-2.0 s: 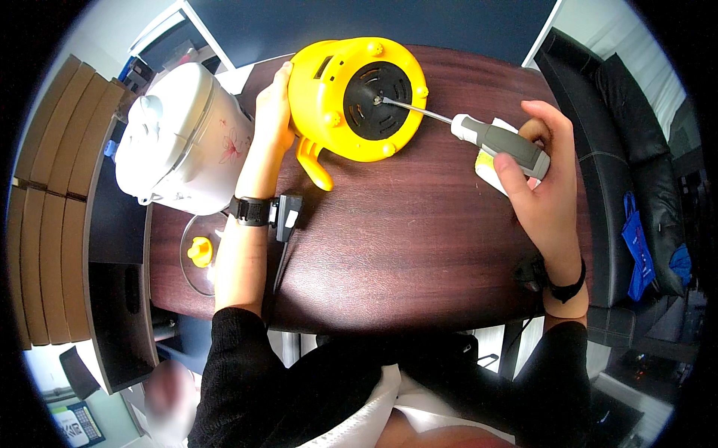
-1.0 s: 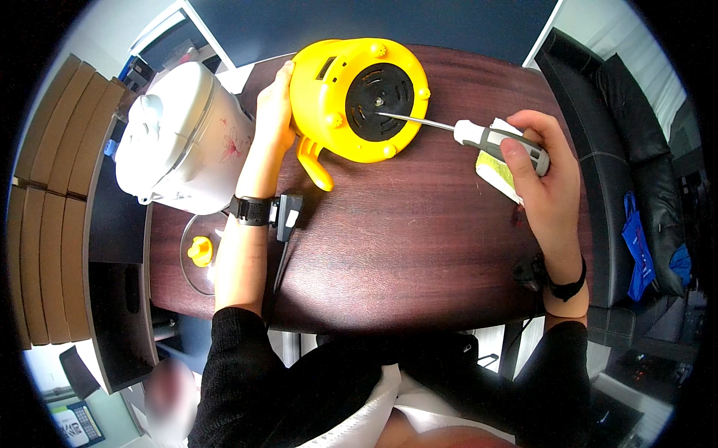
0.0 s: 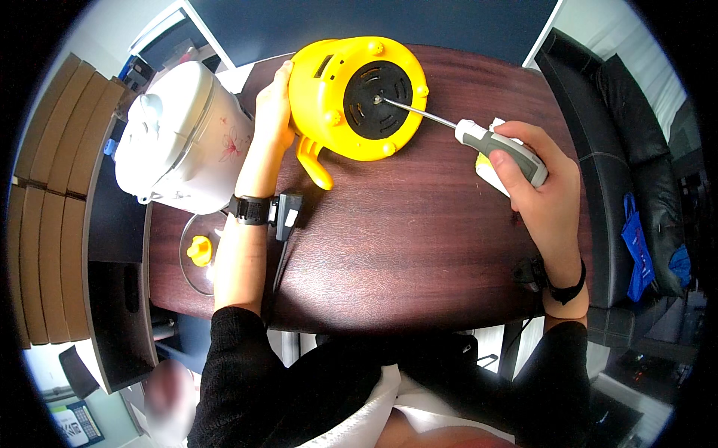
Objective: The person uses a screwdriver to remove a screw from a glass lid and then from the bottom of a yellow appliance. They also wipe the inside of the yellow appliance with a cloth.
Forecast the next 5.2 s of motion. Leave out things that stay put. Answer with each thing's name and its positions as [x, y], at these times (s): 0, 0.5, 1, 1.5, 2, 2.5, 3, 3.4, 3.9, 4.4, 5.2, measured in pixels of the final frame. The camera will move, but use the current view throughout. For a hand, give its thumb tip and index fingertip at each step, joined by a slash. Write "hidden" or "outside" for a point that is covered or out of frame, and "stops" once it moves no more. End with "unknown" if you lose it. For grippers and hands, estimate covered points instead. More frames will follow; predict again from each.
grey and white screwdriver: [486, 141] [486, 141] [481, 149] [485, 135] [483, 127] [485, 130] [482, 128] [483, 124] [482, 125] [483, 120] [481, 130]
right hand: [494, 152]/[501, 137] [494, 155]/[501, 135] [491, 170]/[494, 144] [499, 150]/[522, 109] [501, 142]/[528, 103] [501, 144]/[518, 114] [499, 151]/[518, 108] [501, 145]/[523, 106] [501, 143]/[520, 107] [505, 143]/[523, 110] [496, 148]/[523, 99]

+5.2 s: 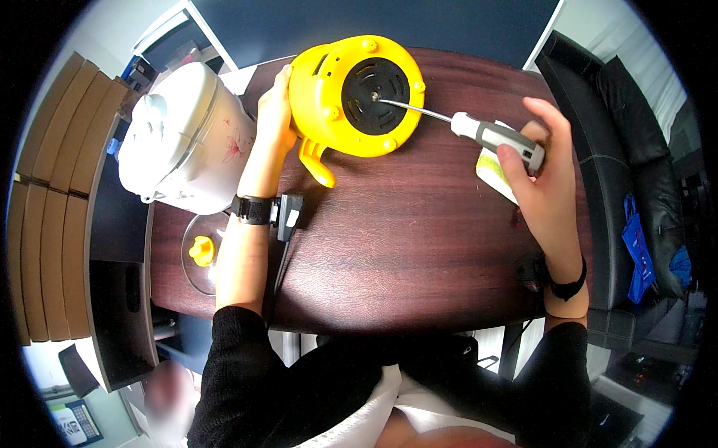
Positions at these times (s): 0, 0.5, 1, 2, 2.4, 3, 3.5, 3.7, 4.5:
grey and white screwdriver: [481, 132] [485, 125] [483, 131] [491, 127] [500, 125] [516, 137] [518, 126] [522, 127] [554, 194]
small metal screw: [376, 97] [376, 97] [376, 95] [382, 99] [389, 101] [447, 154] [452, 149] [454, 150] [477, 144]
small metal washer: hidden hidden hidden [382, 99] [389, 101] [456, 199] stops
right hand: [496, 150]/[523, 102] [497, 144]/[522, 101] [495, 153]/[519, 105] [515, 147]/[528, 116] [527, 145]/[541, 115] [520, 136]/[524, 117] [529, 103]/[533, 114] [530, 103]/[535, 114] [548, 200]/[551, 190]

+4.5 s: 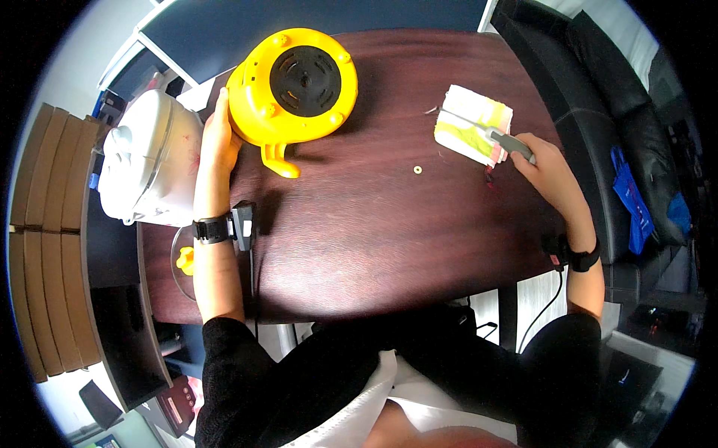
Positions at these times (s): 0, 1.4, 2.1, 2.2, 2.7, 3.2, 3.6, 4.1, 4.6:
yellow electric pot: [292, 87] [315, 97] [304, 106] [299, 111] [299, 114] [285, 99] stops
grey and white screwdriver: [499, 139] [539, 189] stops
white and green cloth: [472, 124] [472, 124] [472, 124] [472, 124] [471, 122] [479, 53] [425, 118] [410, 136] [404, 127]
left hand: [220, 91]/[243, 90] [267, 57]/[272, 67] [251, 82]/[237, 73] [250, 90]/[234, 79] [265, 111]/[220, 87] [378, 132]/[332, 70] [410, 97]/[397, 82] [417, 107]/[417, 94] [416, 100]/[422, 84]
right hand: [515, 154]/[517, 144] [495, 140]/[503, 138] [484, 103]/[487, 107] [490, 100]/[494, 100] [481, 102]/[482, 103] [497, 43]/[494, 43] [481, 79]/[478, 76] [435, 109]/[439, 98] [438, 101]/[443, 93]

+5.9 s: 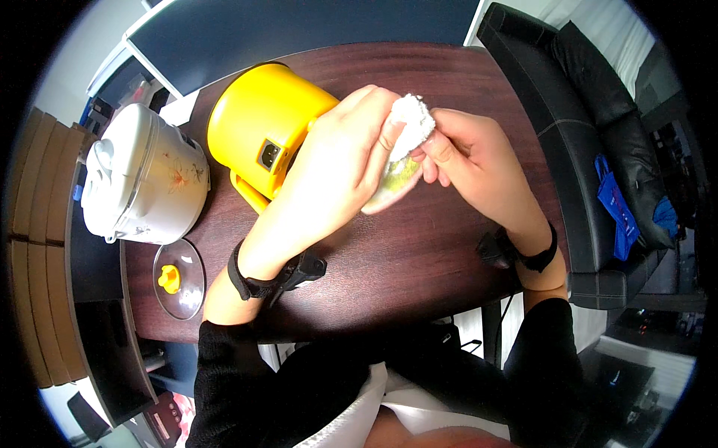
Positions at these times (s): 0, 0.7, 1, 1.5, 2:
white and green cloth: [402, 151] [390, 174] [389, 175] [391, 169] [391, 169]
left hand: [404, 126]/[401, 116] [401, 116]/[409, 108] [400, 115]/[405, 112] [394, 109]/[398, 104] [396, 107]/[402, 109]
right hand: [418, 138]/[418, 147] [420, 134]/[423, 116] [413, 141]/[422, 124] [407, 139]/[417, 128] [409, 138]/[423, 131]

